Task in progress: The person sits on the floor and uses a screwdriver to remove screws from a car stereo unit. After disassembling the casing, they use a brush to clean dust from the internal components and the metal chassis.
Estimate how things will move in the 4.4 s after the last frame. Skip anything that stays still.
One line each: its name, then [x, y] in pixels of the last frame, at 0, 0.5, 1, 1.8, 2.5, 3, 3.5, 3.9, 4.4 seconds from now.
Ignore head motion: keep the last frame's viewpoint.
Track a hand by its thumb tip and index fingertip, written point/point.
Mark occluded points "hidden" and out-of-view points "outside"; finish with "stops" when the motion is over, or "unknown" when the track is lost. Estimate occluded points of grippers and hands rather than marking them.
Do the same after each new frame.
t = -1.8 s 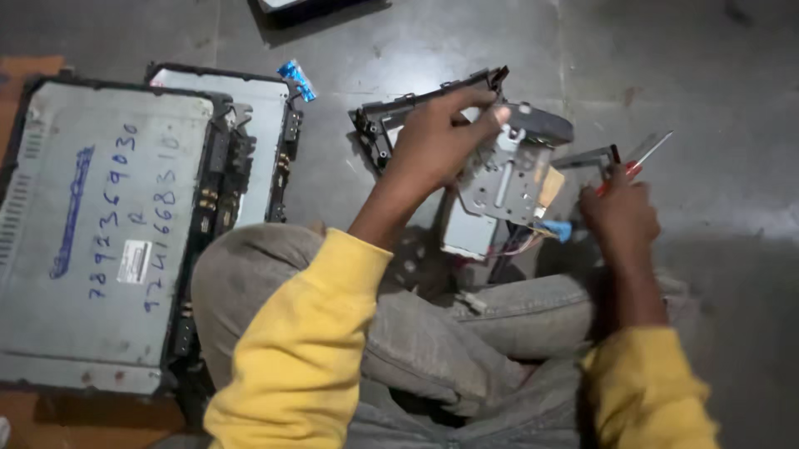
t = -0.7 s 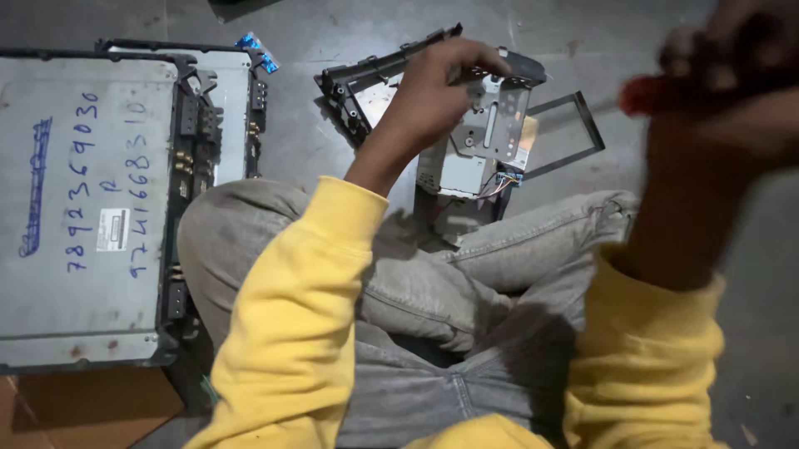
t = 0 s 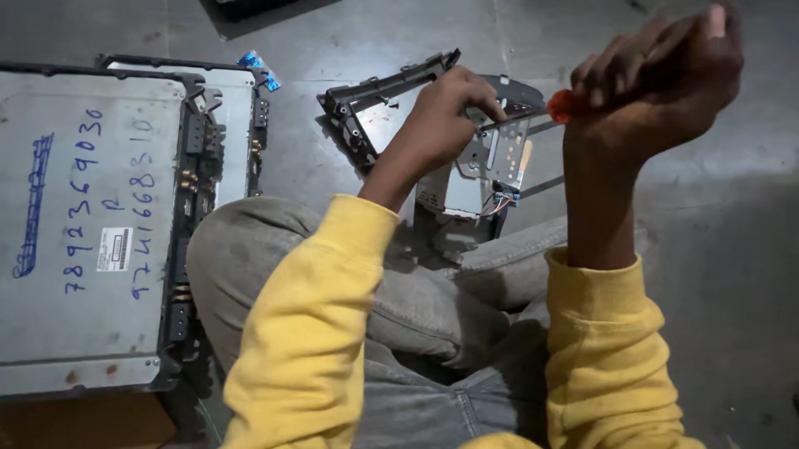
red-handled screwdriver: [572, 106] [545, 119] [539, 127] [568, 118] [595, 141] [571, 142] [543, 128] [593, 111] [579, 130]
metal car stereo unit: [483, 152] [476, 154] [495, 144] [499, 150] [510, 164] [515, 167] [505, 167] [513, 162] [518, 154]
black plastic stereo fascia frame: [387, 115] [387, 115] [387, 115] [420, 109] [427, 114] stops
left hand: [468, 126]/[500, 117] [467, 124]/[501, 114] [475, 118]/[494, 105] [474, 117]/[492, 109] [517, 153]/[543, 124] [527, 128]/[531, 103] [507, 133]/[507, 112] [500, 143]/[501, 123] [503, 142]/[511, 128]
right hand: [753, 27]/[654, 80] [642, 76]/[606, 74] [632, 142]/[595, 137] [682, 109]/[599, 109] [748, 112]/[659, 87] [518, 144]/[539, 108] [515, 134]/[540, 121] [535, 128]/[548, 110] [529, 127]/[555, 112]

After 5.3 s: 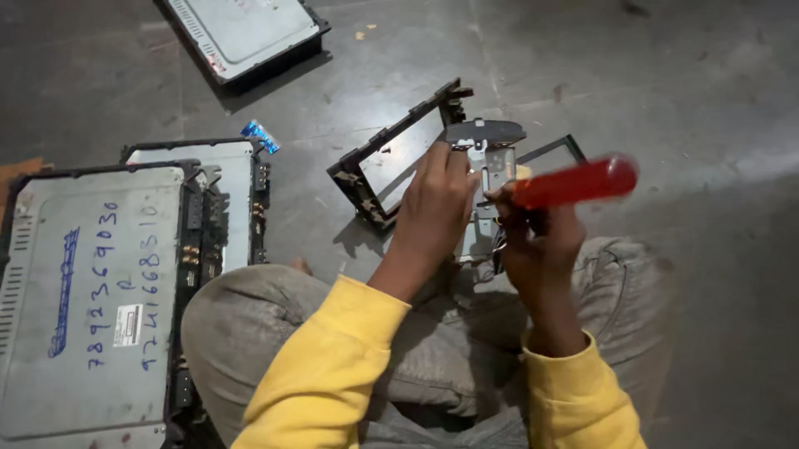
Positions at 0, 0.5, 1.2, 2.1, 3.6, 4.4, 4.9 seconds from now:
red-handled screwdriver: [556, 188] [561, 181] [570, 204] [544, 187] [542, 173] [583, 128] [593, 109]
metal car stereo unit: [482, 193] [481, 194] [480, 195] [474, 189] [446, 158] [461, 149] [468, 140]
black plastic stereo fascia frame: [402, 157] [402, 157] [402, 157] [402, 157] [364, 200] [371, 188] [371, 188]
left hand: [480, 178]/[465, 169] [457, 132]/[446, 133] [449, 203]/[477, 193] [455, 210]/[476, 190] [450, 191]/[455, 176] [457, 126]/[424, 102] [459, 125]/[427, 98]
right hand: [503, 197]/[518, 183] [501, 201]/[516, 186] [492, 203]/[514, 194] [487, 199]/[502, 193] [590, 145]/[540, 176] [686, 121]/[607, 110] [700, 86]/[615, 96]

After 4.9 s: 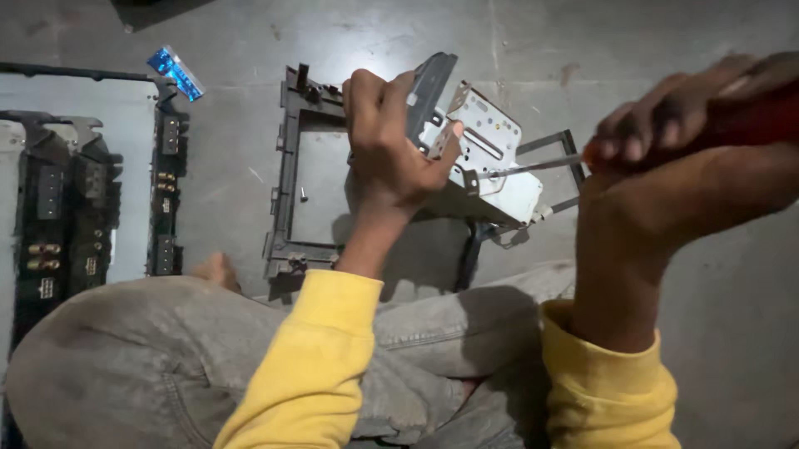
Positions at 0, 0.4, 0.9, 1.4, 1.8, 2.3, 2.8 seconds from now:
red-handled screwdriver: [649, 143] [627, 130] [635, 144] [643, 165] [642, 173] [631, 148] [732, 163]
metal car stereo unit: [462, 152] [459, 154] [455, 154] [471, 187] [475, 200] [477, 186] [473, 183]
black plastic stereo fascia frame: [331, 181] [331, 181] [323, 147] [332, 165] stops
left hand: [452, 128]/[411, 81] [451, 128]/[416, 81] [464, 131]/[447, 65] [528, 198]/[529, 172] [508, 212]/[501, 183] [497, 218]/[496, 195] [464, 182]/[459, 166]
right hand: outside/[688, 133] outside/[658, 111] outside/[713, 89] outside/[719, 101] [535, 195]/[574, 169] [534, 189]/[566, 174] [671, 161]/[680, 162]

